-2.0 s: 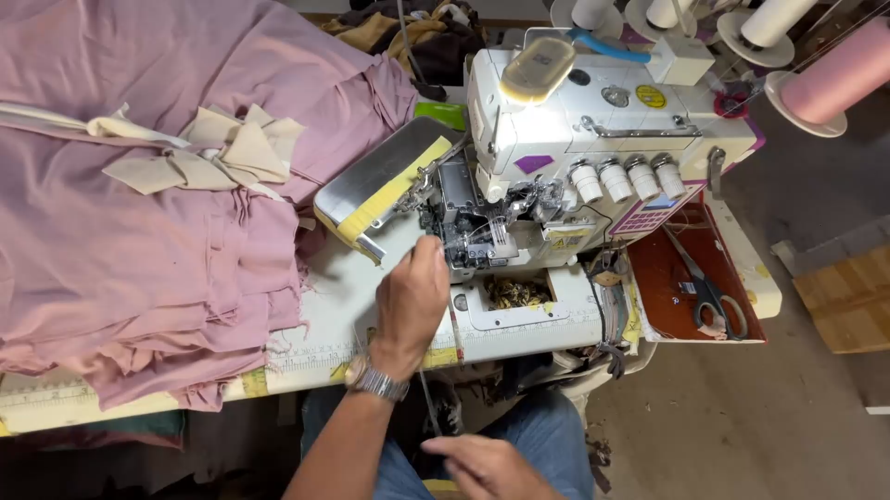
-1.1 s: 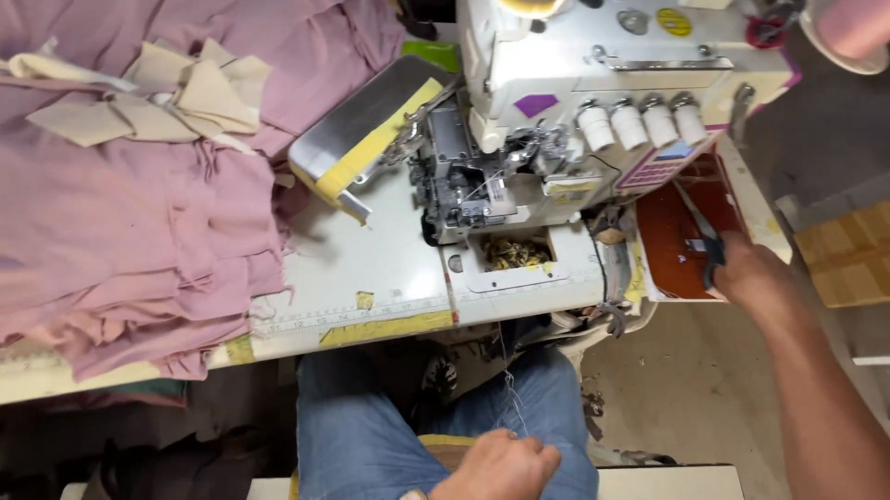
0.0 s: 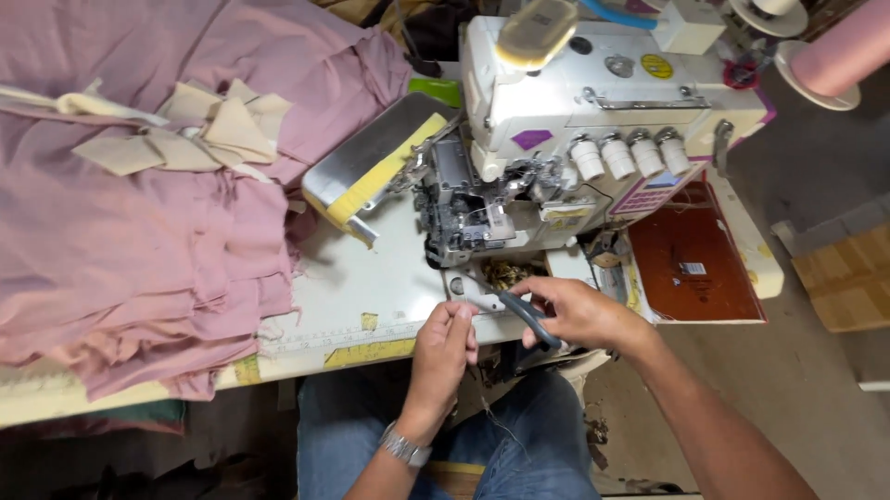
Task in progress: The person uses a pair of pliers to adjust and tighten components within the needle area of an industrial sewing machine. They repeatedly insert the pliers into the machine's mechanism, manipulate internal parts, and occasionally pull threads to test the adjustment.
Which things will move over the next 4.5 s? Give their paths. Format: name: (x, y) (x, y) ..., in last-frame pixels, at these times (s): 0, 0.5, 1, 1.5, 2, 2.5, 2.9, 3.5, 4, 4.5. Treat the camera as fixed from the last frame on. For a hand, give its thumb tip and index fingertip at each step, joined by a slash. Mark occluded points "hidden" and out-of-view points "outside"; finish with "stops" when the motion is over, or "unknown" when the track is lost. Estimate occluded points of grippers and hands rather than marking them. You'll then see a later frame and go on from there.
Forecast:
black-handled scissors: (515, 304) (728, 280) (706, 251) stops
curved metal tweezers: (722, 147) (722, 147) (722, 147) (722, 147) (715, 319) (538, 297) (509, 236) (510, 208) (507, 214) (577, 243)
white sewing thread: (481, 382) hidden hidden hidden hidden hidden hidden hidden (498, 181) (500, 195)
left hand: (467, 308)/(481, 314) (518, 412)/(523, 396) (466, 423)/(469, 414) (496, 398)/(501, 386) (469, 197)/(466, 170) (479, 185)/(482, 162) (475, 187)/(483, 162) (477, 186)/(484, 163) (502, 179)/(500, 189) (495, 199)/(498, 202)
right hand: (520, 347)/(508, 301) (737, 309)/(735, 287) (671, 323)/(666, 284) (752, 189)/(756, 181) (731, 298)/(691, 278) (529, 322)/(535, 280) (505, 247)/(508, 239) (514, 217)/(509, 212) (512, 223)/(504, 221) (573, 258)/(567, 241)

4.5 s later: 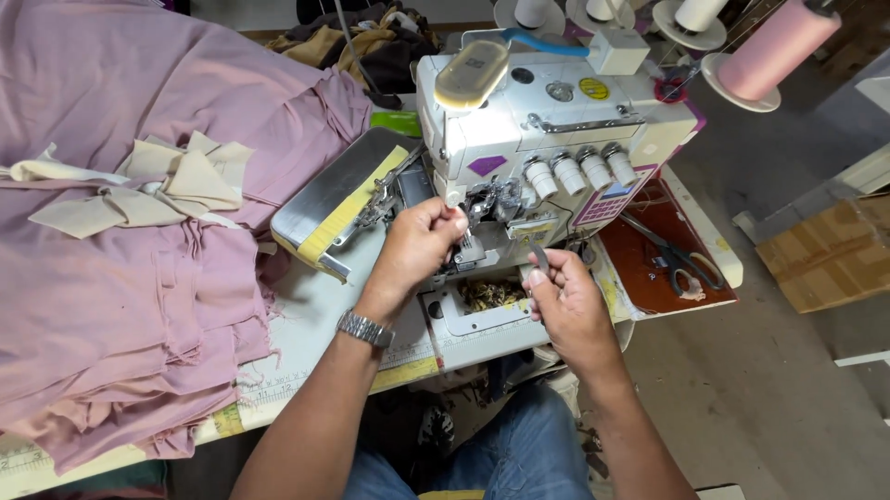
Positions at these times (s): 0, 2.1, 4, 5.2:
black-handled scissors: (670, 256) (670, 256) (670, 256) (694, 247)
curved metal tweezers: (541, 261) hidden hidden (625, 265)
white sewing thread: (464, 222) (470, 288) (462, 319) (451, 302)
left hand: (460, 227)/(463, 228) (455, 305)/(471, 297) (457, 351)/(471, 346) (417, 377)/(414, 349)
right hand: (538, 276)/(532, 259) (614, 351)/(590, 337) unknown

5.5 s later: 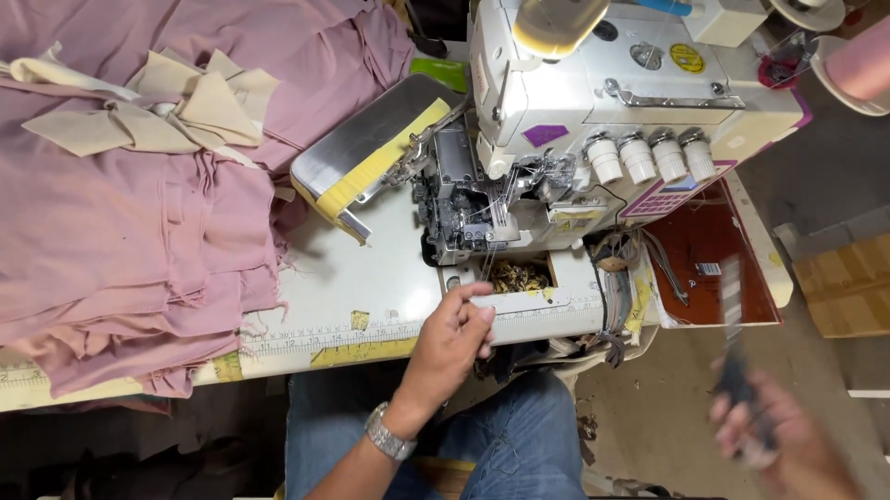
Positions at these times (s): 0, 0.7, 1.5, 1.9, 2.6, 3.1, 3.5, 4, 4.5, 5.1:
black-handled scissors: (734, 364) (499, 349) (729, 257) stops
curved metal tweezers: (666, 268) (666, 268) (666, 268) (666, 268) (666, 268) (666, 268) (666, 268) (666, 268) (666, 268) (743, 263)
white sewing thread: (488, 271) (476, 300) hidden hidden hidden (515, 227) (532, 232) (534, 231) (550, 263) (508, 270)
left hand: (489, 315)/(491, 289) (456, 344)/(472, 350) (489, 250)/(477, 221) (516, 233)/(492, 209) (490, 269)/(488, 276) (493, 280)/(492, 276) (528, 185)/(533, 185) (525, 186)/(524, 195) (508, 251)/(501, 260) (504, 278)/(512, 276)
right hand: (734, 395)/(719, 373) (503, 397)/(488, 351) (728, 280)/(735, 262) (683, 203)/(688, 186) (641, 364)/(640, 356) (510, 250)/(498, 255) (536, 262)/(519, 268) (543, 265)/(522, 263) (568, 300)/(551, 302) (732, 289)/(733, 276)

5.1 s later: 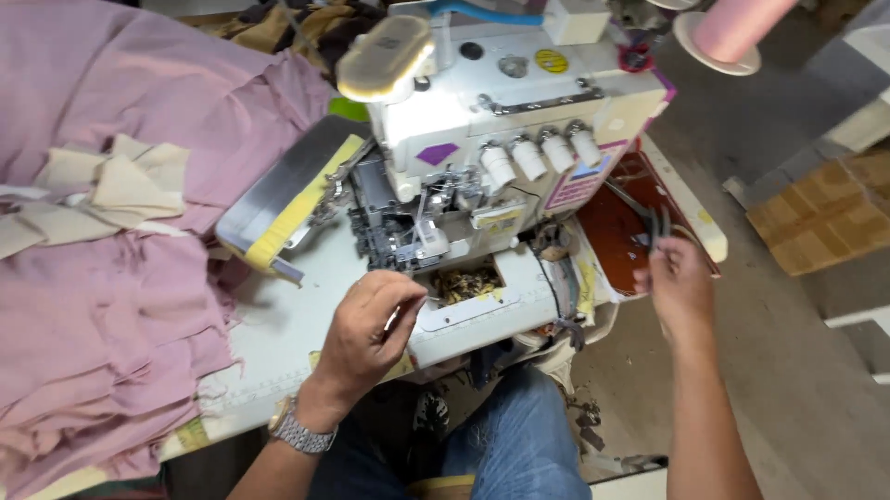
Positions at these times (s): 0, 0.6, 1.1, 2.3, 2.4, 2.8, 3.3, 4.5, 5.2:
curved metal tweezers: (659, 233) (442, 291) (424, 291) (418, 292) (411, 296) (419, 298) (434, 307) (465, 250) (456, 245)
white sewing thread: (426, 289) (411, 253) (410, 254) (406, 264) (397, 260) (375, 249) (373, 247) (421, 213) (418, 209)
left hand: (423, 297)/(430, 294) (399, 274)/(405, 268) (399, 274)/(406, 267) (400, 279)/(404, 273) (384, 277)/(390, 274) (370, 266)/(375, 261) (372, 257)/(368, 229) (395, 208)/(414, 208) (391, 210)/(412, 204)
right hand: (654, 259)/(655, 246) (446, 317)/(443, 278) (426, 307)/(426, 281) (422, 309)/(416, 288) (419, 324)/(410, 286) (394, 294)/(399, 269) (408, 294)/(410, 281) (440, 228)/(446, 218) (439, 231)/(447, 220)

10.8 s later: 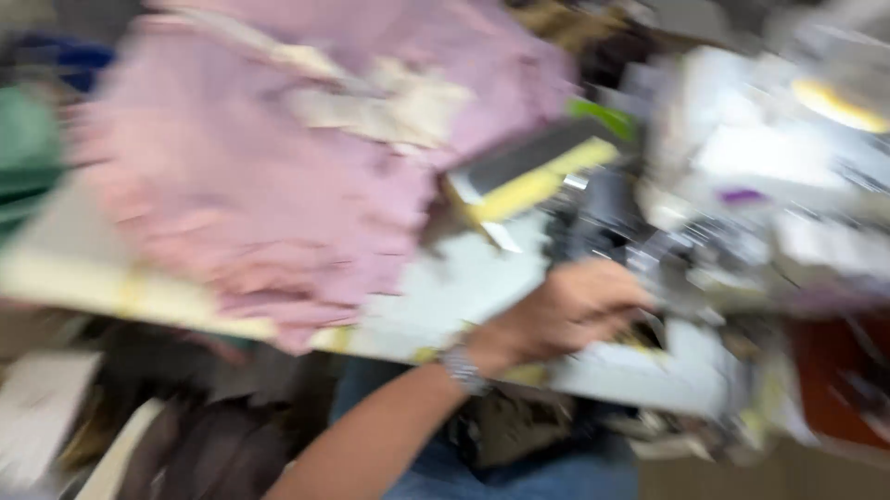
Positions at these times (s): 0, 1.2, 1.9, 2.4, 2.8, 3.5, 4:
curved metal tweezers: hidden (797, 417) (690, 371) (670, 361) (658, 354) (644, 352) (695, 294)
white sewing thread: hidden (643, 256) (645, 268) (646, 263) (639, 263) (616, 264) (639, 237)
left hand: (635, 310)/(647, 302) (621, 290)/(628, 290) (621, 285)/(625, 285) (611, 281)/(614, 288) (605, 282)/(610, 287) (600, 273)/(615, 277) (612, 213)/(626, 196)
right hand: outside/(883, 365) outside/(783, 382) (656, 343)/(663, 323) (645, 332)/(652, 323) (636, 328)/(640, 321) (619, 326)/(622, 315) (671, 266)/(675, 249)

